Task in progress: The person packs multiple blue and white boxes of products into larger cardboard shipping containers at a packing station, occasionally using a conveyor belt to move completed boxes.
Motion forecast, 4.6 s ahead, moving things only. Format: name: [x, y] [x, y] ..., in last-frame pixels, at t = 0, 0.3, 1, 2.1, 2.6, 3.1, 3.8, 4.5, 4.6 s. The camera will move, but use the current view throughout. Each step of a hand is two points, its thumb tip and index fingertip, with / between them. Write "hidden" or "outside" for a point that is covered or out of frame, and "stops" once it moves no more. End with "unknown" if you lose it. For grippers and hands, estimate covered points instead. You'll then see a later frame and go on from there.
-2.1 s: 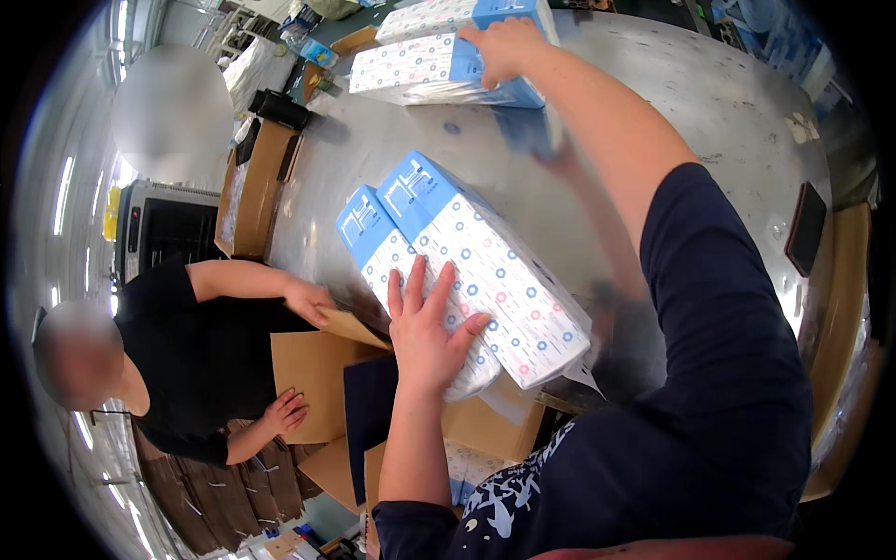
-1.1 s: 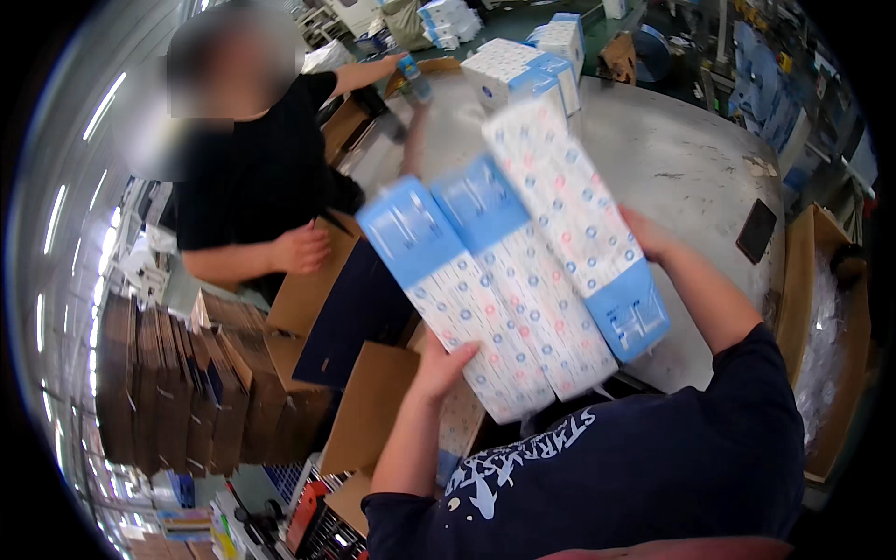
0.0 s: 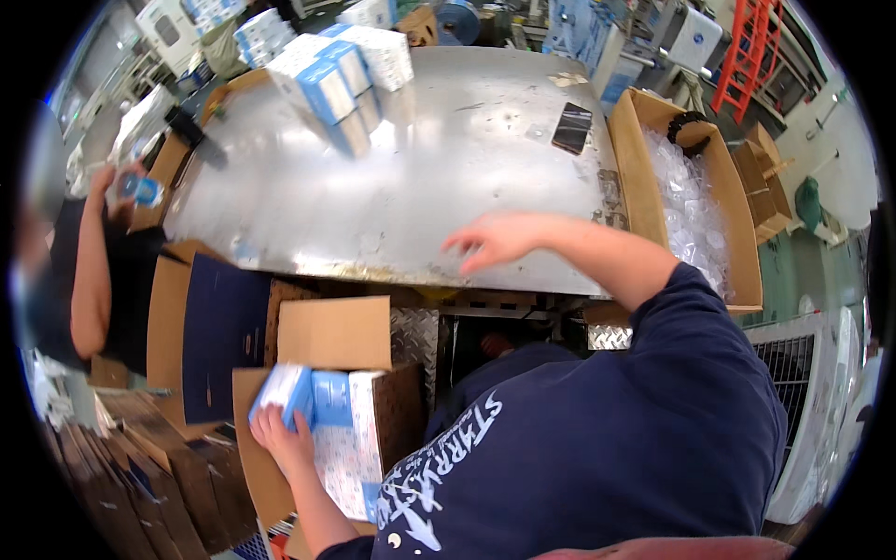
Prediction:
blue and white tissue pack: [284, 406] [298, 428] [315, 473] [315, 473] [315, 473] hidden hidden hidden hidden
brown and navy cardboard carton: [336, 420] [336, 420] [336, 420] [362, 459] [354, 467] [352, 469] outside outside outside
small clear plastic hook: hidden [587, 162] [314, 384] [341, 483] hidden hidden hidden hidden hidden
left hand: [294, 410]/[278, 403] [319, 404]/[308, 397] [329, 387]/[311, 365] [339, 482]/[347, 494] [434, 538]/[385, 530] [379, 505]/[350, 527] [296, 556]/outside outside outside
right hand: [472, 275]/[451, 251] [579, 172]/[586, 156] [355, 382]/[320, 380] [363, 334]/[342, 316] [368, 418]/[337, 424] [295, 420]/[282, 416] [297, 522]/[274, 516] outside [325, 555]/[316, 548]

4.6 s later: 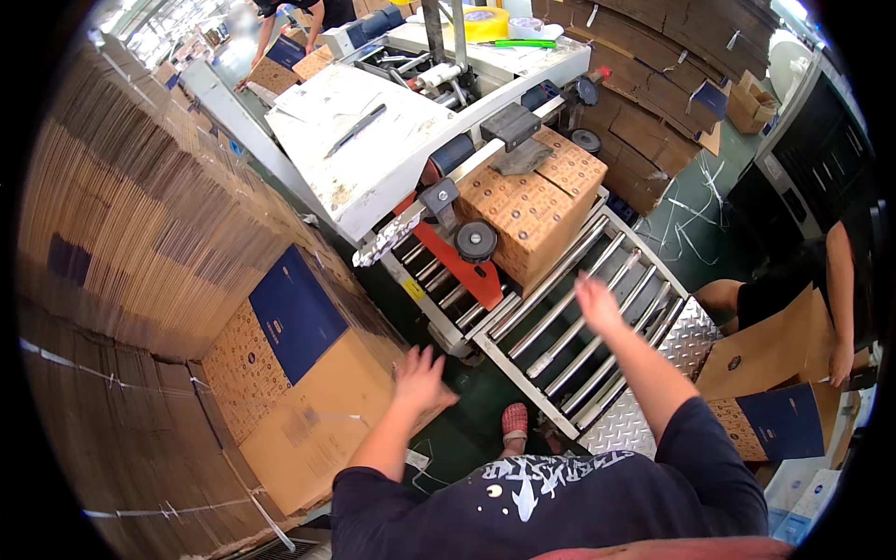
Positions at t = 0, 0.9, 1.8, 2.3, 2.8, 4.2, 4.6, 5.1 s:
brown and navy cardboard carton: [297, 378] [219, 408] [681, 533] [680, 501] [708, 436] [700, 476] [692, 484] [688, 464]
left hand: [453, 395]/[448, 360] outside [711, 496]/[716, 489] [713, 458]/[697, 427] [682, 489]/[686, 435] [700, 470]/[703, 455] [640, 463]/[657, 438] [612, 429]/[638, 399]
right hand: [578, 294]/[584, 281] [630, 517]/[633, 506] outside outside [687, 549]/[688, 551] [753, 533]/[751, 503] [728, 552]/[758, 519] [707, 537]/[713, 527]

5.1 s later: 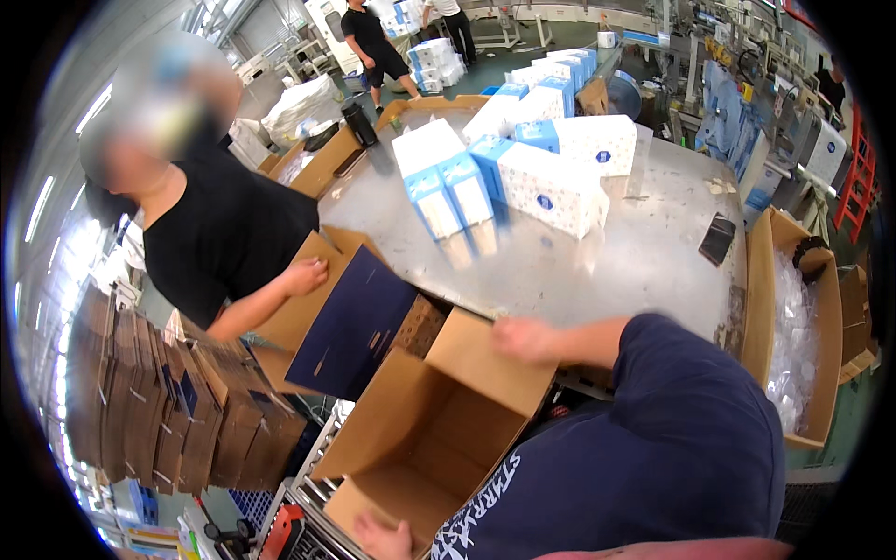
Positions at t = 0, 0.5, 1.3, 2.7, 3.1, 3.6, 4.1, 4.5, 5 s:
brown and navy cardboard carton: [427, 434] [444, 430] [427, 464] [445, 403] stops
blue and white tissue pack: [543, 189] [543, 189] [543, 189] [525, 227] [468, 247] [396, 410] hidden hidden hidden
blue and white tissue pack: hidden hidden [530, 168] [549, 251] [529, 247] [432, 440] hidden hidden hidden
blue and white tissue pack: [581, 144] [581, 144] [538, 114] [608, 212] [614, 212] [530, 455] hidden hidden hidden
left hand: [404, 528]/[375, 516] [428, 491]/[399, 486] [419, 537]/[415, 530] [522, 263]/[505, 247] [515, 337]/[502, 303] [386, 415]/[379, 395] [440, 419]/[428, 400] [493, 359]/[475, 331] [631, 381]/[628, 358]
right hand: [501, 352]/[494, 341] [530, 211]/[509, 204] [520, 134]/[526, 126] [611, 210]/[600, 205] [629, 302]/[615, 248] [541, 479]/[514, 461] [695, 432]/[695, 412] unknown

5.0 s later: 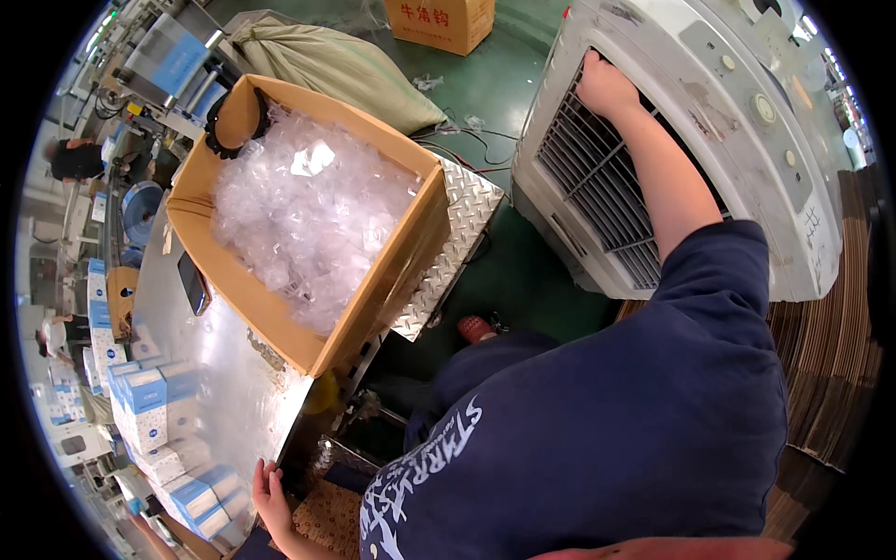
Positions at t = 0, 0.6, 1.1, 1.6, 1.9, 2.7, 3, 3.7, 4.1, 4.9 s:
brown and navy cardboard carton: [325, 521] [325, 521] [325, 521] [325, 521] [325, 521] [325, 521] [325, 521] [325, 521] [358, 534] [363, 534]
white air cooler: [672, 154] [665, 189] [646, 209] [649, 236] [658, 248] [524, 498] hidden hidden hidden hidden
small clear plastic hook: hidden hidden hidden hidden hidden [249, 324] [252, 440] outside [369, 536] [367, 540]
left hand: [272, 474]/[260, 460] [312, 449]/[295, 425] [404, 459]/[405, 434] [426, 430]/[432, 417] [414, 435]/[420, 417] [321, 528]/[293, 511] outside outside [369, 534]/[373, 534] [364, 533]/[369, 538]
right hand: [581, 83]/[595, 68] [598, 170]/[610, 146] [598, 209]/[610, 197] [578, 194]/[578, 178] [573, 192]/[575, 164] [249, 330]/[240, 317] [247, 276]/[249, 272] outside [301, 537]/[307, 532] [132, 410]/[127, 395]

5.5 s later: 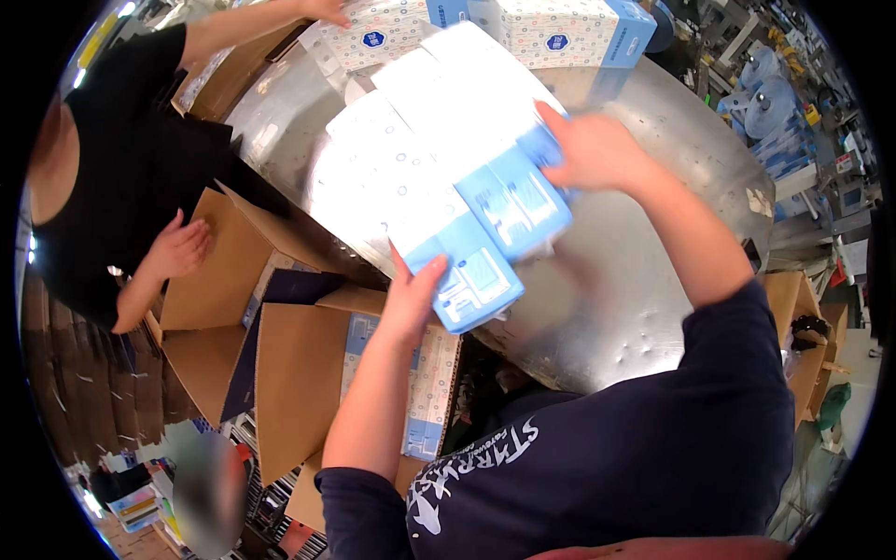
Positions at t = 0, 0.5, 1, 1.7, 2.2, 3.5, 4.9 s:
brown and navy cardboard carton: [357, 399] [357, 399] [357, 399] [357, 399] [357, 399] [373, 442] [297, 487]
blue and white tissue pack: [420, 217] [361, 214] [358, 423] [349, 396] [314, 416] [331, 416] hidden
blue and white tissue pack: [469, 161] [453, 215] [376, 470] [376, 470] [376, 470] [376, 470] hidden
blue and white tissue pack: [507, 98] [533, 132] [416, 453] [416, 453] [416, 453] [416, 453] hidden
left hand: [447, 262]/[411, 226] [351, 369]/[285, 276] [336, 463]/[329, 440] [375, 460]/[369, 444] [309, 455]/[270, 421] [338, 471]/[317, 455] [276, 484]/[279, 474]
right hand: [549, 156]/[548, 90] [583, 130]/[543, 134] outside/[390, 519] [426, 423]/[385, 377] [415, 459]/[407, 439] [449, 407]/[432, 361] [345, 462]/[321, 439]

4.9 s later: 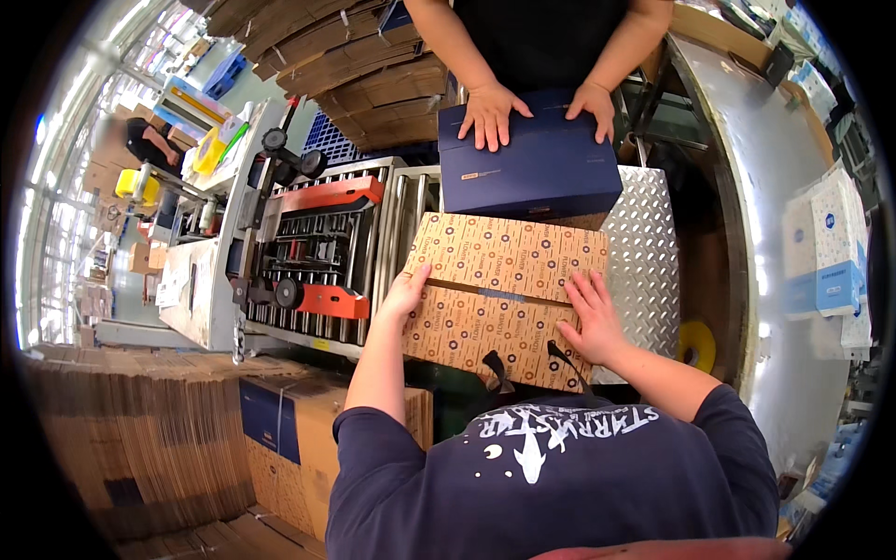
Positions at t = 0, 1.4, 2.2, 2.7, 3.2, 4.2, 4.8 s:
brown and navy cardboard carton: [504, 297] [282, 297] [282, 297] hidden hidden hidden hidden
brown and navy cardboard carton: [301, 448] [313, 475] outside hidden [644, 481] [658, 373] [702, 343]
left hand: [429, 262]/[432, 257] [378, 430]/[362, 412] unknown
right hand: [564, 328]/[573, 289] [575, 394]/[571, 383] [641, 394]/[635, 374] [817, 416]/[850, 398] [768, 328]/[783, 297] [665, 321]/[669, 276] [705, 331]/[712, 302]

